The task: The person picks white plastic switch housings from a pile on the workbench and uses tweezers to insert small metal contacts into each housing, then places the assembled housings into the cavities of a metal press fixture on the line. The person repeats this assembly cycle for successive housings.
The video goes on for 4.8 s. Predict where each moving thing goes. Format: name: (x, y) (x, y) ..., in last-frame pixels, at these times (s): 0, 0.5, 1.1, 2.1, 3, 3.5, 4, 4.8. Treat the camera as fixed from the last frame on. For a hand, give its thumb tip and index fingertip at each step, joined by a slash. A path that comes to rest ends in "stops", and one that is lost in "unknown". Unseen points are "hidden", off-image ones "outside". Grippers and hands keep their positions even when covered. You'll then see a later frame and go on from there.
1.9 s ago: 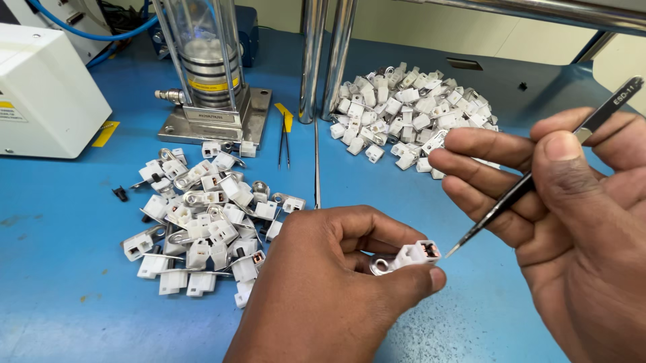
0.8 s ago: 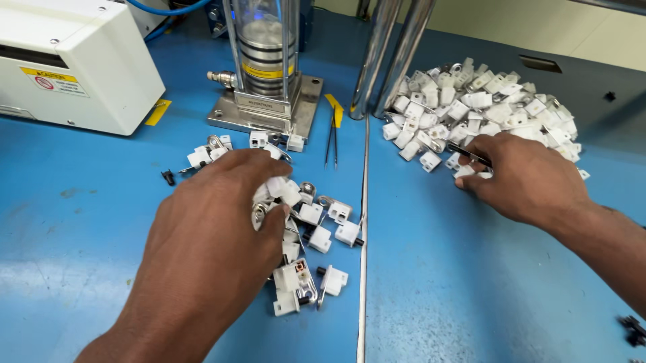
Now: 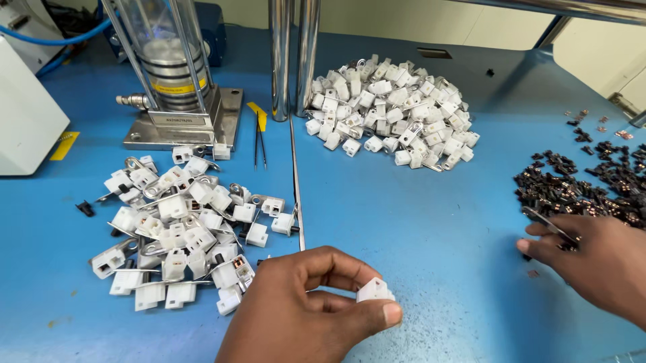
black ESD tweezers: (553, 228) (501, 181) (459, 203) (429, 154) (559, 239) (540, 220) (578, 268) (538, 209)
white switch housing: (376, 292) (403, 235) (384, 236) (320, 233) hidden hidden hidden hidden
white switch housing: hidden hidden hidden (407, 155) (377, 276) (399, 264) (390, 270) (381, 251)
black plunger with copper contact: hidden (436, 204) (384, 231) hidden hidden hidden hidden hidden
black plunger with copper contact: hidden hidden hidden hidden hidden (493, 238) (444, 256) (444, 235)
left hand: (395, 312)/(377, 295) (415, 253)/(385, 247) (409, 238)/(381, 238) (330, 242)/(315, 235) (418, 285)/(400, 273) (448, 268)/(441, 270) (437, 261)/(434, 276) (437, 250)/(429, 250)
right hand: (523, 249)/(543, 246) (466, 205)/(460, 204) (455, 195)/(447, 198) (424, 122)/(409, 124) (524, 255)/(516, 239) (510, 243)/(496, 245) (515, 272)/(536, 266) (472, 229)/(481, 226)

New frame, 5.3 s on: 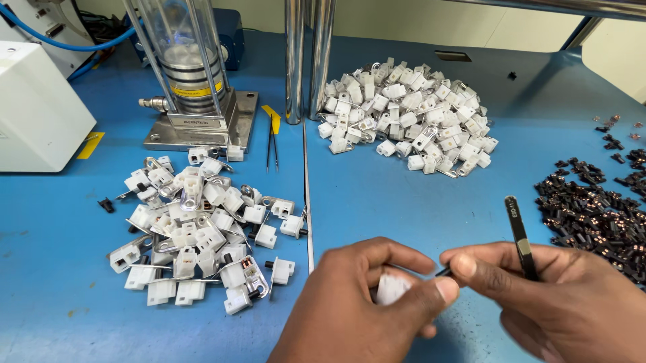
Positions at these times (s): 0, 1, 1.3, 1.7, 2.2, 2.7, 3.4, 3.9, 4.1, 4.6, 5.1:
black ESD tweezers: (524, 247) (493, 228) (548, 194) (533, 170) (450, 151) (434, 206) (629, 286) (515, 289) (498, 282) (504, 241) (531, 255)
white switch housing: (393, 288) (408, 254) (411, 258) (418, 258) (231, 179) (240, 164) stops
white switch housing: hidden hidden hidden hidden (441, 167) (391, 223) (411, 295) (398, 294) (396, 295) (404, 280) (406, 257)
black plunger with copper contact: (444, 271) (430, 258) (424, 252) hidden hidden hidden hidden hidden hidden hidden hidden
bunch of black plungers with copper contacts: hidden hidden hidden hidden hidden hidden (547, 288) (477, 291) (483, 296) stops
left hand: (439, 287)/(426, 285) (444, 263)/(430, 241) (439, 280)/(415, 255) (442, 278)/(418, 257) (250, 198)/(244, 168) (394, 244)/(388, 232) (428, 318)/(415, 283) (415, 312)/(391, 303) (411, 312)/(390, 301) (422, 298)/(405, 282) (435, 269)/(409, 258)
right hand: (472, 258)/(470, 272) (454, 239)/(455, 249) (564, 160)/(532, 164) (524, 159)/(512, 161) (438, 176)/(443, 160) (428, 226)/(420, 238) (556, 291)/(562, 283) (470, 312)/(469, 289) (455, 308)/(459, 289) (452, 260)/(458, 252) (454, 261)/(462, 239)

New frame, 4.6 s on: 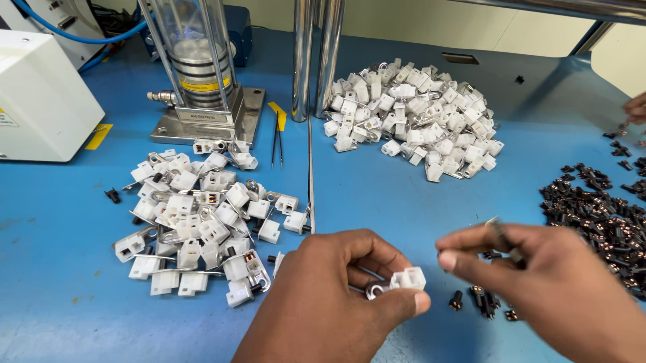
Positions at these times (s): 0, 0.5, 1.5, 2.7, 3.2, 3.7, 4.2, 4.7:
black ESD tweezers: (508, 245) (534, 260) (505, 195) (482, 197) (489, 242) (485, 271) (481, 243) (521, 223)
white switch housing: (406, 280) (408, 256) (396, 257) hidden hidden hidden hidden hidden
black plunger with copper contact: hidden (426, 249) (411, 249) hidden hidden hidden hidden hidden
black plunger with copper contact: hidden hidden hidden hidden hidden (421, 268) (422, 250) (433, 257)
left hand: (424, 298)/(407, 282) (438, 269)/(411, 258) (416, 272)/(392, 254) (379, 232)/(370, 200) (442, 224)/(435, 202) (419, 267)/(417, 273) (404, 247)/(415, 250) (413, 252)/(410, 248)
right hand: (454, 262)/(460, 254) (456, 263)/(465, 241) (475, 155)/(467, 160) (454, 224)/(462, 220) (468, 269)/(475, 260) (457, 277)/(447, 271) (452, 262)/(459, 262) (470, 247)/(474, 249)

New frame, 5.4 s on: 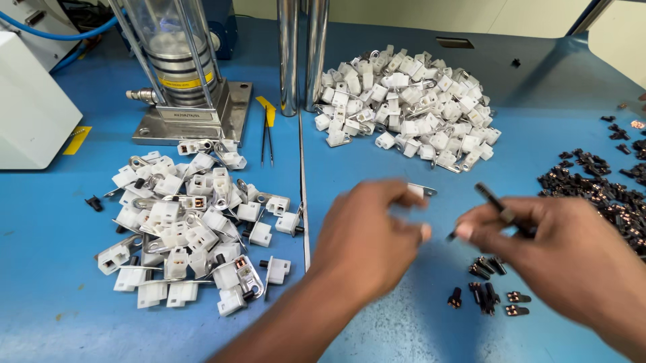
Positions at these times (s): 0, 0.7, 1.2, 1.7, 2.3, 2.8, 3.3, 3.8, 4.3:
black ESD tweezers: (507, 215) (520, 210) (510, 221) (567, 166) (537, 161) (461, 139) (399, 132) (444, 218) (497, 243)
white switch housing: (415, 192) (418, 246) (424, 241) (440, 225) (429, 211) (268, 185) (220, 181) stops
white switch housing: hidden hidden hidden hidden hidden hidden (401, 142) (383, 226) (402, 263)
black plunger with copper contact: (453, 235) (437, 229) (434, 238) (452, 227) (448, 214) hidden hidden hidden hidden
left hand: (423, 236)/(415, 211) (442, 262)/(430, 230) (449, 267)/(425, 248) (465, 256)/(435, 219) (458, 238)/(426, 197) (286, 213)/(275, 184) (258, 196)/(246, 161) (393, 237)/(391, 237) (414, 284)/(408, 268)
right hand: (464, 239)/(472, 240) (468, 228)/(475, 225) (459, 251)/(470, 238) (626, 105)/(593, 107) (572, 110)/(521, 109) (444, 153)/(440, 146) (406, 151)/(415, 139) (419, 258)/(418, 239) (452, 259)/(449, 240)

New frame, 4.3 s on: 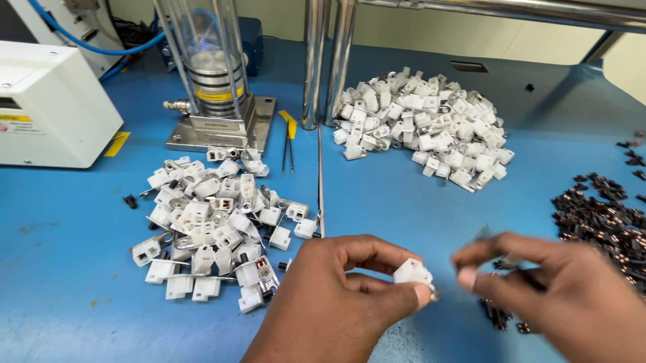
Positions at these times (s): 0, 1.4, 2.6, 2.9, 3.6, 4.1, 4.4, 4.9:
black ESD tweezers: (510, 262) (514, 217) (525, 277) (511, 244) (570, 187) (529, 247) (541, 144) (483, 211)
white switch housing: (414, 274) (424, 264) hidden hidden hidden hidden hidden hidden
white switch housing: hidden hidden (408, 352) (411, 324) (442, 204) (421, 233) (438, 231) (410, 257)
black plunger with copper contact: hidden hidden hidden hidden hidden (422, 226) (441, 223) hidden
left hand: (426, 295)/(420, 280) (439, 279)/(426, 249) (417, 357)/(410, 339) (417, 345)/(409, 318) (457, 210)/(442, 219) (430, 250)/(416, 245) (459, 247)/(439, 238) (431, 268)/(414, 243)
right hand: (464, 275)/(460, 256) (476, 192)/(471, 187) (478, 302)/(479, 285) (499, 276)/(509, 267) (473, 189)/(482, 179) (515, 186)/(492, 187) (553, 119)/(532, 113) (453, 196)/(453, 195)

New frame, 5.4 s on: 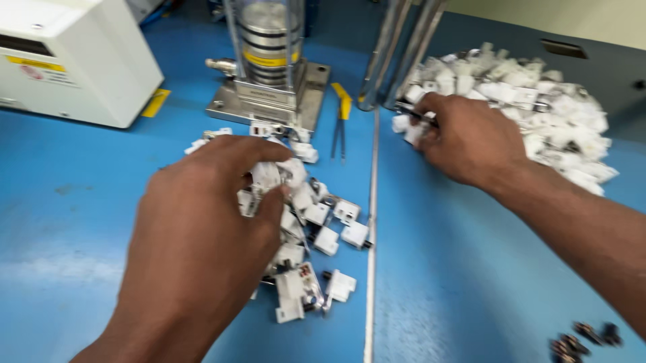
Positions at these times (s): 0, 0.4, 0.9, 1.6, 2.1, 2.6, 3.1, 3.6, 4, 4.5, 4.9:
black ESD tweezers: (419, 115) (463, 116) (620, 305) outside outside (596, 260) outside outside (613, 168) (397, 110) (490, 221)
white switch housing: (416, 133) (423, 135) (474, 343) (531, 290) (527, 294) (509, 294) (491, 296) (513, 303) (447, 260) (296, 158) (283, 174)
white switch housing: hidden hidden (396, 126) (396, 126) (396, 126) (396, 126) (396, 126) (396, 126) (396, 126) (397, 122) (444, 231)
black plunger with copper contact: hidden hidden (586, 314) (545, 254) (537, 282) (510, 279) (492, 289) (519, 297) hidden hidden hidden
left hand: (278, 196)/(280, 160) (393, 205)/(381, 145) outside/(469, 348) (550, 315)/(526, 296) (564, 319)/(521, 294) (544, 322)/(512, 295) (517, 324)/(489, 297) (543, 340)/(512, 307) (467, 281)/(451, 264) (297, 170)/(287, 162) (303, 192)/(296, 161)
right hand: (429, 139)/(422, 116) (421, 154)/(442, 148) (579, 324)/(566, 297) (564, 278)/(575, 274) (593, 243)/(592, 261) (548, 271)/(549, 274) outside/(645, 205) outside (640, 165)/(613, 158) (390, 139)/(393, 124) (434, 248)/(445, 219)

